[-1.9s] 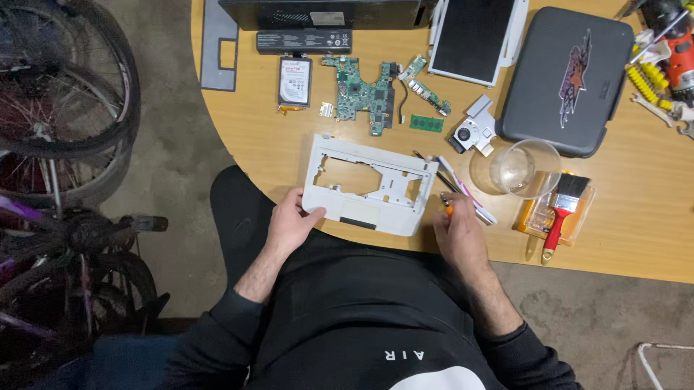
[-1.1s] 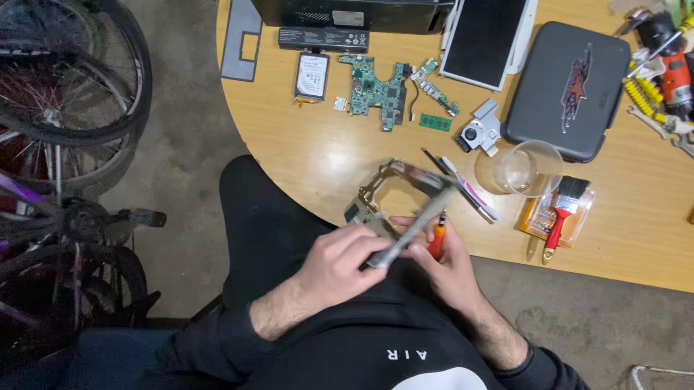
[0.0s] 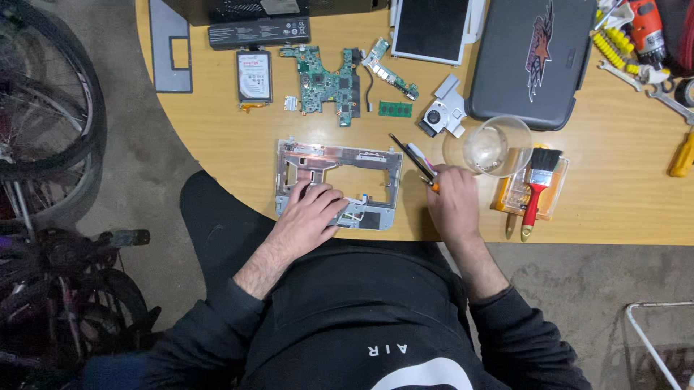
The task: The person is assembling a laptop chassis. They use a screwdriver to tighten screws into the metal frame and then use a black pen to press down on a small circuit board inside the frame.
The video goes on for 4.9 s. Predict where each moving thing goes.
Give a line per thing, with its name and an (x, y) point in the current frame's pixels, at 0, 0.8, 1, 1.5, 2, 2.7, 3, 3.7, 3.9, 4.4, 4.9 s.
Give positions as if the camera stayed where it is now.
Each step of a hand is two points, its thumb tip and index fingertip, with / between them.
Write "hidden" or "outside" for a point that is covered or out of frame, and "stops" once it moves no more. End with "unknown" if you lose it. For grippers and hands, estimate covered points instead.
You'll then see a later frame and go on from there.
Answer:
small orange screwdriver: (434, 186) (413, 212) (417, 214) (408, 217) (418, 213) (403, 203) (395, 197) (395, 193) (398, 197) (396, 193) (403, 198)
bunch of black pens and pink-white toothbrush: (421, 166) (443, 170) stops
left hand: (335, 228)/(345, 203) (344, 216)/(343, 199) (343, 217)/(341, 194) (343, 214)/(341, 200) (365, 220)/(367, 218) (370, 214)/(378, 207) stops
right hand: (433, 183)/(436, 185) (406, 216)/(413, 209) (402, 214)/(408, 206) (393, 215)/(396, 213) (409, 210)/(414, 205) (398, 205)/(407, 198) (395, 199)/(395, 193) (395, 196)/(397, 191) (396, 206)/(394, 189) (395, 200)/(395, 189) (397, 206)/(401, 189)

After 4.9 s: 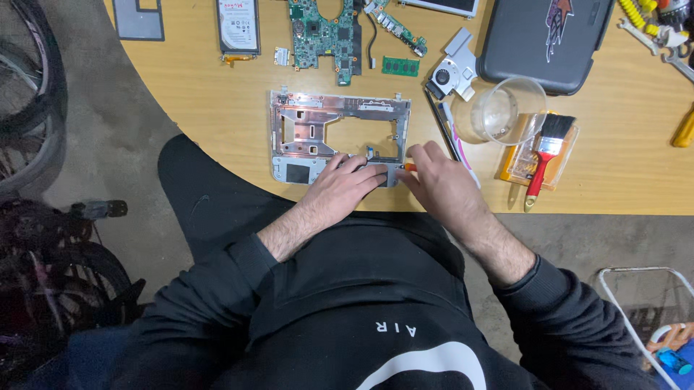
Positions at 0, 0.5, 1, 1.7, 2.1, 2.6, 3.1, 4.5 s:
small orange screwdriver: (411, 167) (437, 176) (442, 175) (431, 178) (427, 181) (441, 174) (443, 179) (306, 162)
left hand: (371, 184)/(383, 178) (372, 186)/(381, 179) (388, 185)/(391, 177) (398, 163)/(402, 162) (392, 165)/(393, 163) (434, 152)/(434, 154) (445, 139)/(437, 138) (272, 175)/(265, 162)
right hand: (403, 175)/(409, 157) (425, 178)/(429, 166) (433, 177)/(445, 170) (421, 181)/(435, 175) (419, 180)/(428, 177) (452, 173)/(451, 167) (454, 178)/(452, 173) (302, 167)/(300, 160)

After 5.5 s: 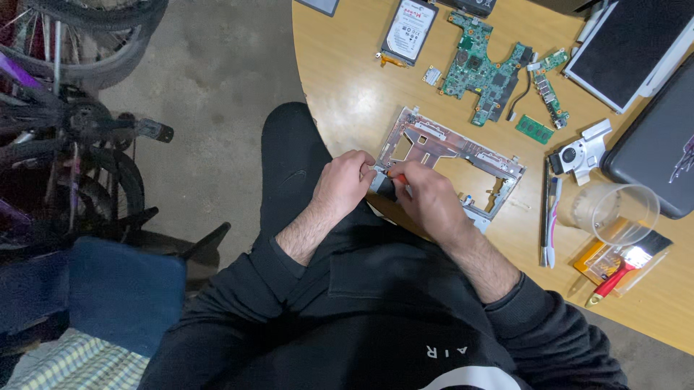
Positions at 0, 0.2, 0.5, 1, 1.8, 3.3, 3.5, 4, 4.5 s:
small orange screwdriver: (399, 178) (387, 172) hidden hidden hidden (421, 184) (447, 202) (512, 238) (534, 241)
left hand: (371, 172)/(371, 166) (372, 174)/(371, 166) (367, 173)/(369, 169) (371, 173)/(369, 166) (371, 172)/(368, 167) (372, 176)/(370, 170) (374, 176)/(372, 168) (417, 184)/(418, 180) (535, 214)/(540, 207)
right hand: (393, 182)/(391, 177) (384, 171)/(396, 168) (375, 173)/(377, 167) (384, 174)/(384, 162) (377, 171)/(377, 159) (409, 187)/(412, 176) (433, 206)/(443, 192) (510, 238)/(515, 230) (528, 235)/(538, 228)

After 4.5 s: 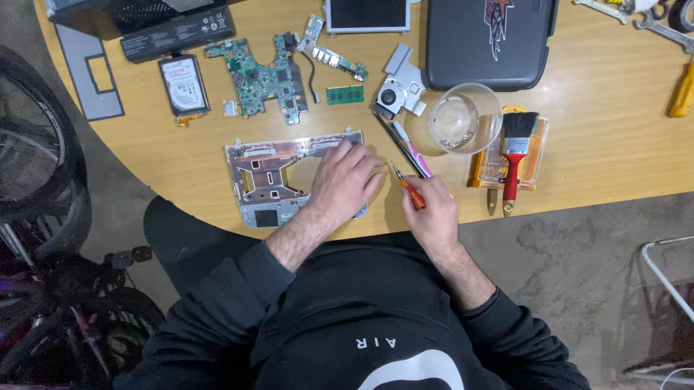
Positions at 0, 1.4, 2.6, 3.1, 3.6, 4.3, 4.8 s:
small orange screwdriver: (411, 192) (414, 199) (339, 209) hidden hidden (322, 204) (335, 205)
left hand: (380, 174)/(377, 166) (345, 173)/(348, 170) (304, 224)/(307, 213) stops
right hand: (405, 188)/(404, 179) (403, 198)/(407, 189) (330, 209)/(333, 209) (317, 216)/(315, 220) (313, 217)/(313, 204) (313, 213)/(316, 189) (322, 210)/(316, 203)

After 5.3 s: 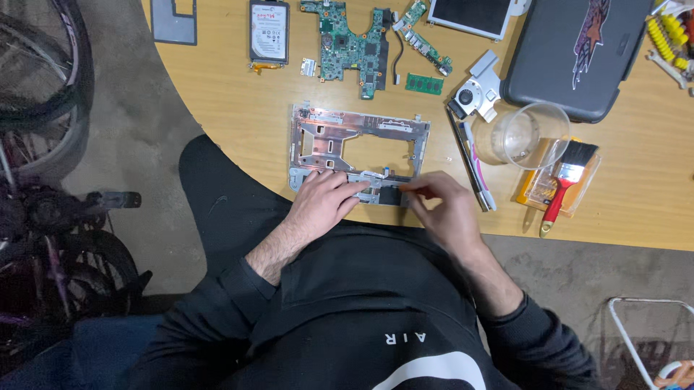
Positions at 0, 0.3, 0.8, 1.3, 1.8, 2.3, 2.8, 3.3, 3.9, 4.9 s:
small orange screwdriver: (413, 190) (432, 202) (457, 198) (451, 191) (449, 191) (449, 195) (453, 193) (368, 176) (341, 177) hidden
left hand: (357, 198)/(366, 186) (366, 196)/(371, 185) (433, 175)/(437, 171) (438, 162)/(441, 155) (442, 161)/(446, 158) (450, 159)/(453, 155) (354, 162)/(351, 140) (315, 192)/(314, 174) (319, 194)/(319, 185) (319, 190)/(319, 191)
right hand: (408, 195)/(403, 185) (430, 207)/(433, 193) (449, 194)/(456, 184) (447, 185)/(451, 180) (445, 187)/(450, 183) (448, 193)/(452, 188) (444, 195)/(447, 181) (359, 183)/(360, 171) (338, 184)/(333, 177) (314, 178)/(313, 172)

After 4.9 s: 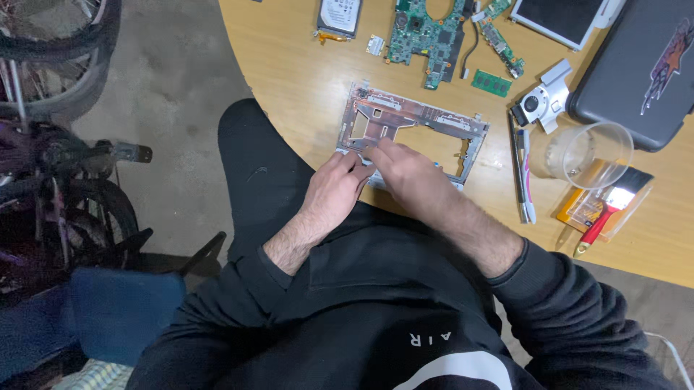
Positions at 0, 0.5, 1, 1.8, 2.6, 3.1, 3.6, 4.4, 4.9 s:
small orange screwdriver: hidden hidden hidden hidden (421, 177) (460, 195) (516, 198) (519, 197) (515, 208)
left hand: (370, 177)/(368, 177) (364, 179)/(370, 177) (362, 177)/(369, 178) (364, 179)/(369, 178) (365, 179)/(370, 170) (403, 182)/(408, 174) (487, 174)/(496, 162) (505, 162)/(505, 161) (499, 154)/(502, 153)
right hand: (376, 164)/(375, 158) (376, 160)/(381, 151) (361, 167)/(374, 135) (379, 164)/(379, 160) (411, 182)/(409, 173) (446, 192)/(450, 184) (509, 190)/(514, 190) (511, 189)/(518, 190) (506, 198)/(512, 200)

